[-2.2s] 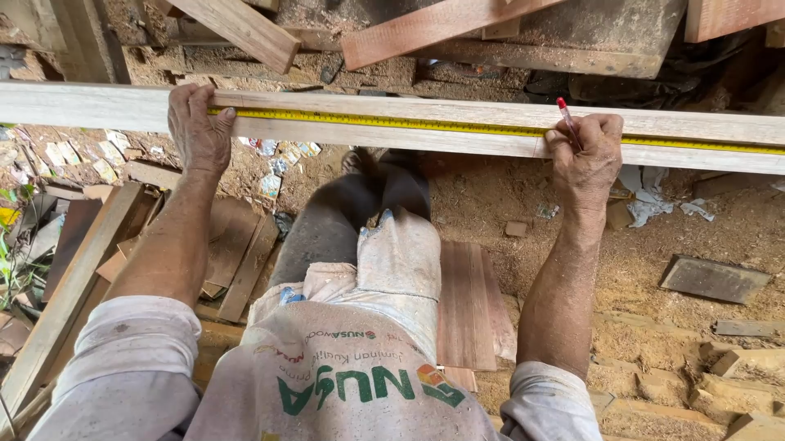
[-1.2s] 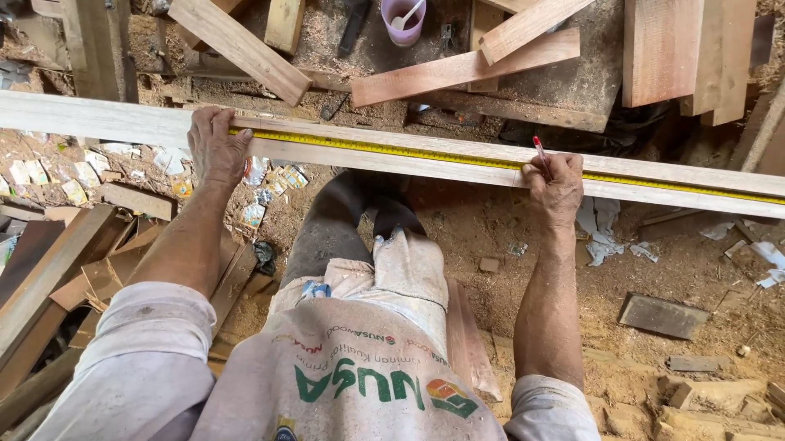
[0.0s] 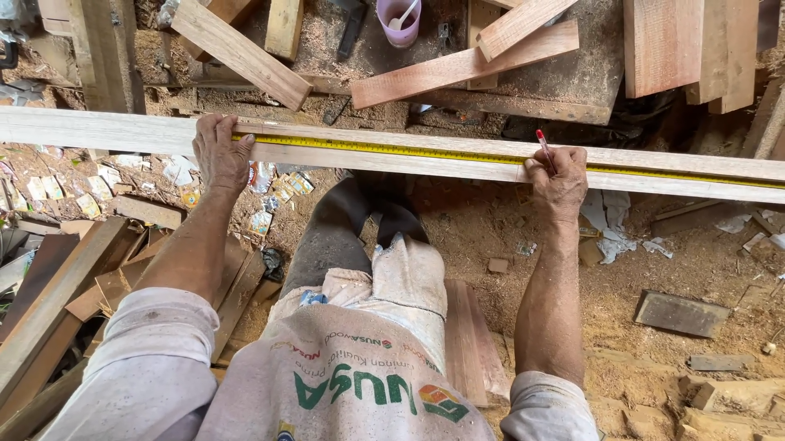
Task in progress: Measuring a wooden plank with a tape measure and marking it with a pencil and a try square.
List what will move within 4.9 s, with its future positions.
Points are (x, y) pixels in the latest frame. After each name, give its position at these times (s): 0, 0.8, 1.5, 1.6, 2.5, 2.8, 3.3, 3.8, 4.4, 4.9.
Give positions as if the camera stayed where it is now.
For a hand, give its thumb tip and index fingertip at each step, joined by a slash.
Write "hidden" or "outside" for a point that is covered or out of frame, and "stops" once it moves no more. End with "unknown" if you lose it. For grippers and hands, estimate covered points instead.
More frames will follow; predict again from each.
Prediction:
yellow measuring tape strip: (509, 159) (510, 159) (510, 159) (511, 158) (515, 108) (489, 61) (389, 67) stops
red and white marking pencil: (545, 149) (546, 149) (545, 149) (543, 148) (526, 103) (478, 61) (497, 206) (510, 305) (297, 196) (293, 138)
left hand: (254, 134)/(235, 120) (254, 134)/(235, 118) (252, 134)/(234, 118) (252, 134)/(233, 118) (269, 282)/(256, 285) (294, 295)/(293, 293) unknown
right hand: (527, 160)/(536, 155) (528, 160)/(538, 154) (524, 161)/(536, 154) (523, 161)/(535, 154) (511, 116)/(529, 110) (470, 75)/(489, 62) (355, 248)/(362, 244) (491, 299)/(483, 308) (292, 213)/(310, 207) (285, 158)/(303, 160)

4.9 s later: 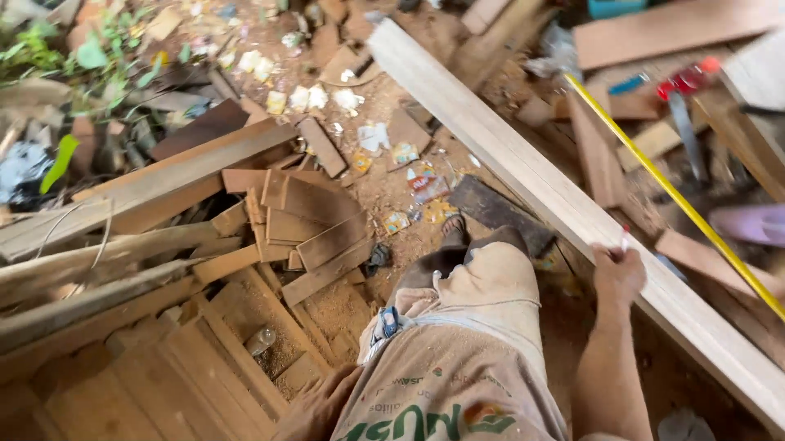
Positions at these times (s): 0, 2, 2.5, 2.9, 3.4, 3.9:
red and white marking pencil: (624, 239) (594, 161) outside outside outside outside
left hand: (366, 420)/(367, 367) (299, 42)/(311, 36) (313, 52)/(316, 57) (329, 54)/(341, 60) (325, 37)/(333, 43) (329, 32)/(336, 46)
right hand: (598, 245)/(612, 257) (576, 151)/(567, 163) outside outside outside outside

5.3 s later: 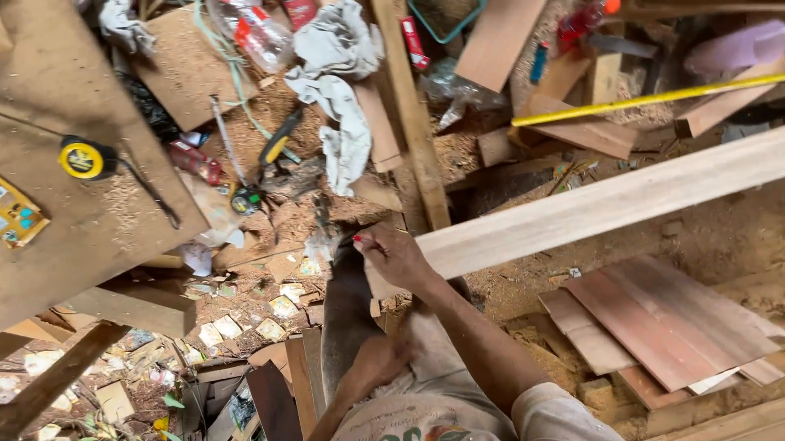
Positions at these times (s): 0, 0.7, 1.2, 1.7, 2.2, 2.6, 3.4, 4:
yellow measuring tape strip: (650, 99) (650, 99) (650, 99) (650, 99) (650, 99) (650, 99) (650, 99) (628, 86)
red and white marking pencil: (370, 245) (697, 255) (697, 154) (688, 151) (685, 149) (686, 151) (709, 107) (669, 100)
long pale wooden plank: (601, 206) (601, 206) (573, 199) (579, 202) (596, 200) (592, 202) (527, 156) (527, 156)
left hand: (412, 348)/(413, 346) (547, 266)/(542, 221) (524, 258)/(514, 217) (524, 258)/(512, 216) (531, 255)/(520, 217) (525, 259)/(516, 217) (527, 261)/(521, 220) (533, 258)/(515, 219)
right hand: (368, 246)/(372, 251) (681, 253)/(675, 252) (703, 154)/(699, 156) (694, 149)/(692, 152) (685, 146)/(690, 155) (686, 146)/(690, 155) (702, 117)/(706, 112) (668, 107)/(674, 92)

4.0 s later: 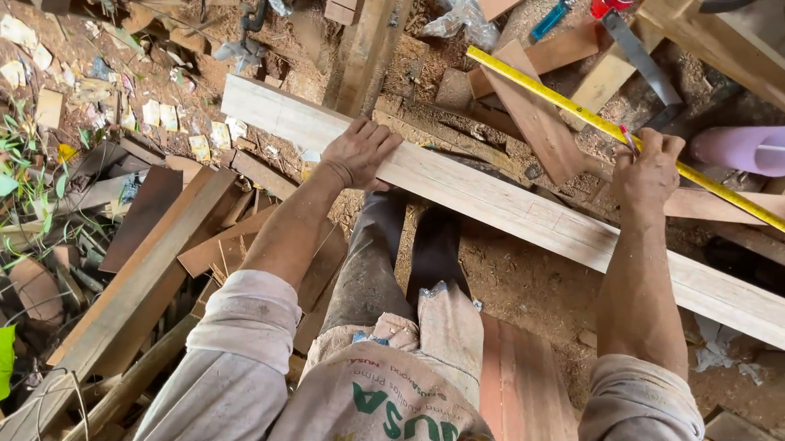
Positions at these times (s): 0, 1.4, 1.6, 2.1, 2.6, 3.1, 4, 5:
yellow measuring tape strip: (632, 141) (630, 236) (629, 264) (549, 213) (491, 197) (410, 164) (377, 147) (370, 143)
red and white marking pencil: (629, 141) (558, 211) (546, 218) (558, 212) (484, 190) (408, 160) (422, 158) (422, 157)
left hand: (389, 192)/(397, 138) (385, 182)/(393, 132) (388, 183)/(394, 132) (396, 190)/(403, 138) (294, 154)/(262, 124) (254, 99)/(252, 83) (248, 92)/(244, 83) (237, 87)/(236, 79)
right hand: (624, 149)/(640, 134) (575, 216)/(578, 217) (555, 224)/(563, 226) (554, 222)/(560, 219) (487, 193)/(488, 199) (410, 163)/(409, 161) (418, 159)/(422, 157) (417, 160)/(421, 156)

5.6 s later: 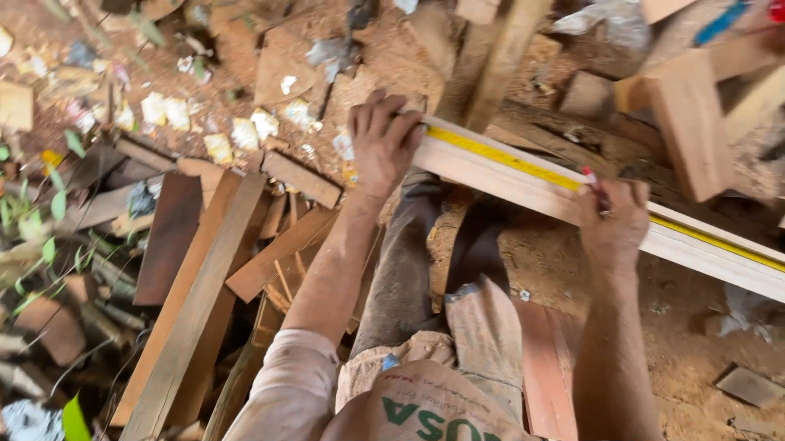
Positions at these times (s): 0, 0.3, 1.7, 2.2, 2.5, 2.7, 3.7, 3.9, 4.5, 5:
yellow measuring tape strip: (607, 197) (617, 203) (557, 184) (533, 194) (500, 184) (532, 236) stops
left hand: (423, 122)/(418, 113) (424, 121)/(419, 116) (435, 124)/(425, 113) (432, 126)/(422, 114) (421, 126)/(415, 118) (412, 123)/(406, 108) (262, 113)/(255, 104) (264, 113)/(258, 108) (276, 127)/(271, 117) (285, 136)/(279, 126)
right hand: (588, 189)/(596, 184) (598, 194)/(614, 181) unknown

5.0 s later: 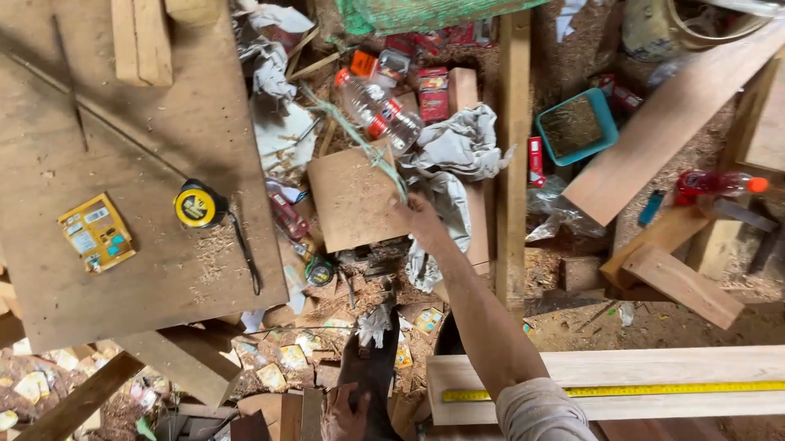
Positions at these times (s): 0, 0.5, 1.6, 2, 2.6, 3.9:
clear plastic bottle with red label: (380, 113) (380, 113) (380, 113) (380, 113) (380, 113) (362, 89)
crumpled white rag: (451, 165) (451, 165) (451, 165) (451, 165) (452, 156) (378, 147)
narrow reddish wooden slat: (471, 196) (471, 196) (471, 196) (471, 196) (471, 196) (407, 127)
left hand: (366, 394)/(358, 386) (379, 390)/(368, 384) (466, 222)/(454, 204) (537, 151)/(528, 128) (503, 165)/(484, 118) (426, 175)/(392, 156)
right hand: (389, 202)/(388, 209) (420, 227)/(420, 212) (499, 221)/(523, 208) (505, 219)/(529, 205) stops

